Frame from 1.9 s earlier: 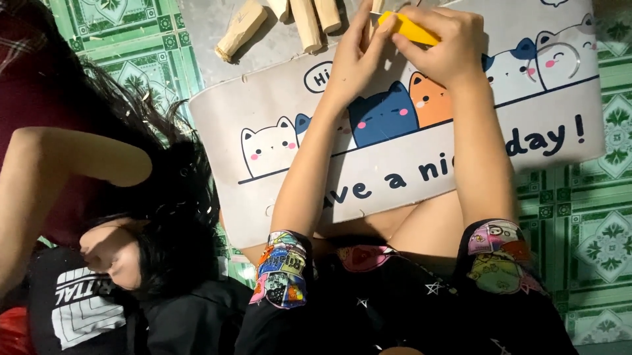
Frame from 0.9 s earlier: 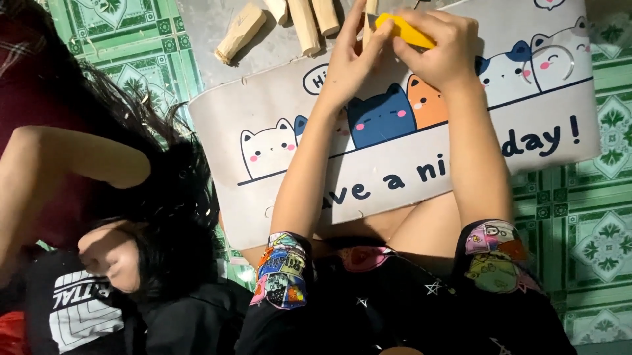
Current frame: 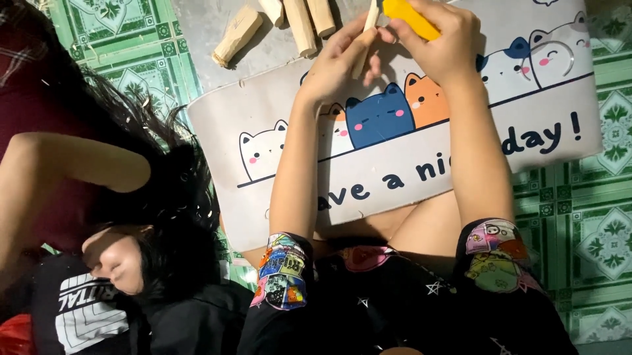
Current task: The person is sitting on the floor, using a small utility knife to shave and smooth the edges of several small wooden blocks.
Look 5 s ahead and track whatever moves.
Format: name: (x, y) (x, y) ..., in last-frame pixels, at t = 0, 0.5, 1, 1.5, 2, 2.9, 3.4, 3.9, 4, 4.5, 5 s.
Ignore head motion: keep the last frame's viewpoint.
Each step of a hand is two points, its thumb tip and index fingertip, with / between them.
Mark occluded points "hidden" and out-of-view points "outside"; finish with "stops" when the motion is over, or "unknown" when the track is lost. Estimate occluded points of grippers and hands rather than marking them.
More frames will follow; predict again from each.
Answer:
yellow utility knife: (411, 18) (400, 33) (401, 27) (402, 23) (399, 31) (394, 35) (395, 34) (398, 29) (398, 29) (393, 31) (413, 19)
slim whittled wooden stick: (366, 35) (365, 21) (366, 14) (360, 21) (363, 19) (353, 26) (351, 27) (363, 25) (361, 24) (358, 26) (352, 24)
left hand: (369, 33)/(384, 9) (379, 38)/(372, 0) (378, 28)/outside (379, 26)/outside (376, 28)/outside (369, 27)/outside (372, 28)/(361, 4) (381, 31)/outside (380, 30)/outside (373, 28)/outside (365, 24)/(365, 1)
right hand: (393, 18)/(404, 2) (384, 35)/(395, 14) (383, 29)/(395, 8) (386, 25)/(394, 2) (383, 34)/(391, 11) (377, 34)/(382, 14) (377, 34)/(384, 13) (386, 30)/(392, 6) (385, 31)/(393, 5) (379, 30)/(386, 3) (392, 19)/(401, 1)

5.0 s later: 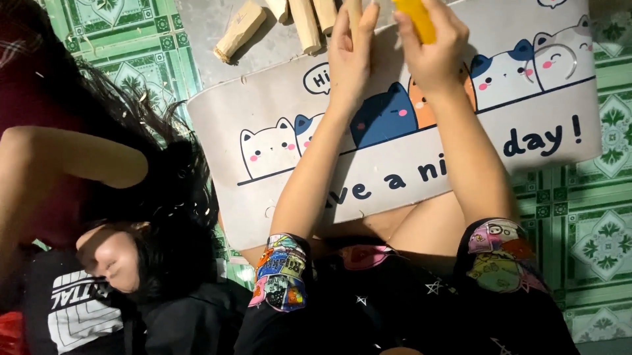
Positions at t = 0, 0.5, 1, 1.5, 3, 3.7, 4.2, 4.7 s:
yellow utility knife: (417, 15) (430, 15) (427, 18) (427, 19) (429, 17) (402, 31) (402, 27) (467, 14)
slim whittled wooden stick: (354, 20) (338, 17) (358, 71) (356, 61) (364, 37) (363, 25) (364, 25) (370, 21)
left hand: (369, 20)/outside (356, 16)/(365, 31) (291, 60)/(357, 91) (348, 103)/(360, 83) (351, 14)/(385, 6) (350, 17)/(377, 15) (352, 23)/(376, 26) (354, 25)/(377, 23)
right hand: (396, 15)/outside (407, 5)/(412, 1) (403, 10)/(410, 7) (401, 11)/(410, 7) (405, 9)/(411, 10) (382, 33)/(393, 15) (383, 27)/(400, 11) outside/(450, 7)

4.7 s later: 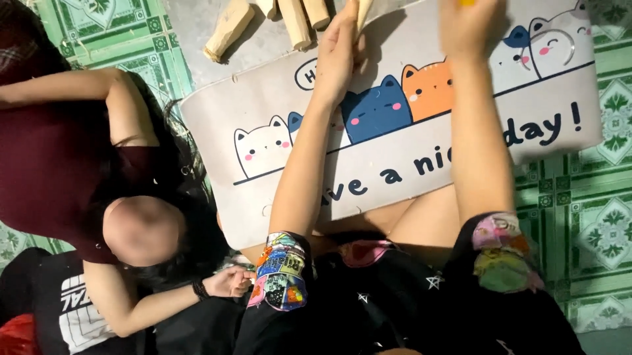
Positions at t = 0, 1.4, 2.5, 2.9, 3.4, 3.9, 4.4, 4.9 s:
yellow utility knife: (465, 2) (430, 11) (413, 34) (407, 43) (420, 37) (425, 34) (392, 20) (384, 34)
slim whittled wooden stick: (363, 12) (353, 19) (353, 29) (361, 20) (361, 3) (374, 25) (358, 15) (351, 15)
left hand: (347, 16)/(371, 14) (352, 17)/(359, 5) (341, 16)/outside (342, 18)/outside (351, 21)/(364, 3) (354, 14)/(389, 16) (341, 11)/outside (325, 7)/(363, 5)
right hand: outside outside/(422, 1) unknown

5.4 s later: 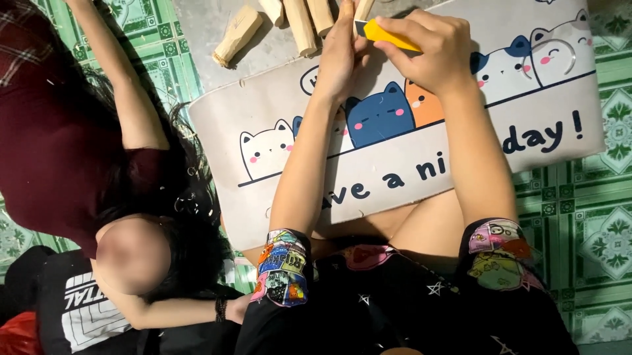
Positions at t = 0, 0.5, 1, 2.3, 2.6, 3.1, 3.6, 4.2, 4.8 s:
yellow utility knife: (391, 36) (391, 32) (485, 0) (456, 10) (406, 27) (408, 22) (450, 9) (404, 25) hidden
slim whittled wooden stick: (362, 15) (363, 14) (376, 16) (378, 16) (369, 20) (367, 21) (371, 22) (366, 20) (399, 22)
left hand: (342, 12)/(372, 4) (344, 12)/outside (353, 15)/(388, 20) (361, 18)/(383, 1) (353, 16)/(376, 4) (355, 19)/outside (354, 19)/(381, 1) (352, 17)/(376, 20) (374, 30)/(398, 14)
right hand: (377, 36)/(377, 19) (377, 32)/(382, 16) outside (414, 10)/outside (389, 30)/(395, 10) (387, 24)/(399, 5) (411, 7)/outside (387, 27)/(396, 8) outside

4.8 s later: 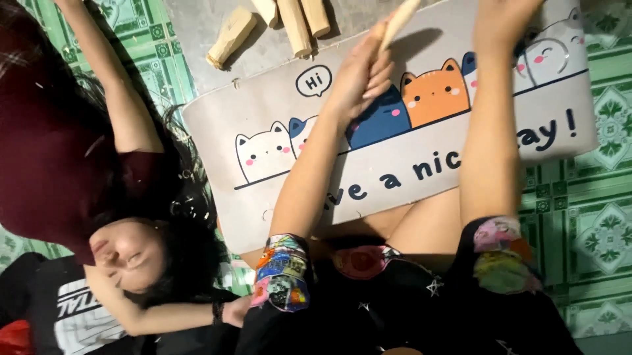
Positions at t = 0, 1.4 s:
slim whittled wooden stick: (398, 22) (365, 18)
left hand: (373, 30)/(397, 14) (356, 22)/(368, 1)
right hand: outside (380, 26)/(390, 3)

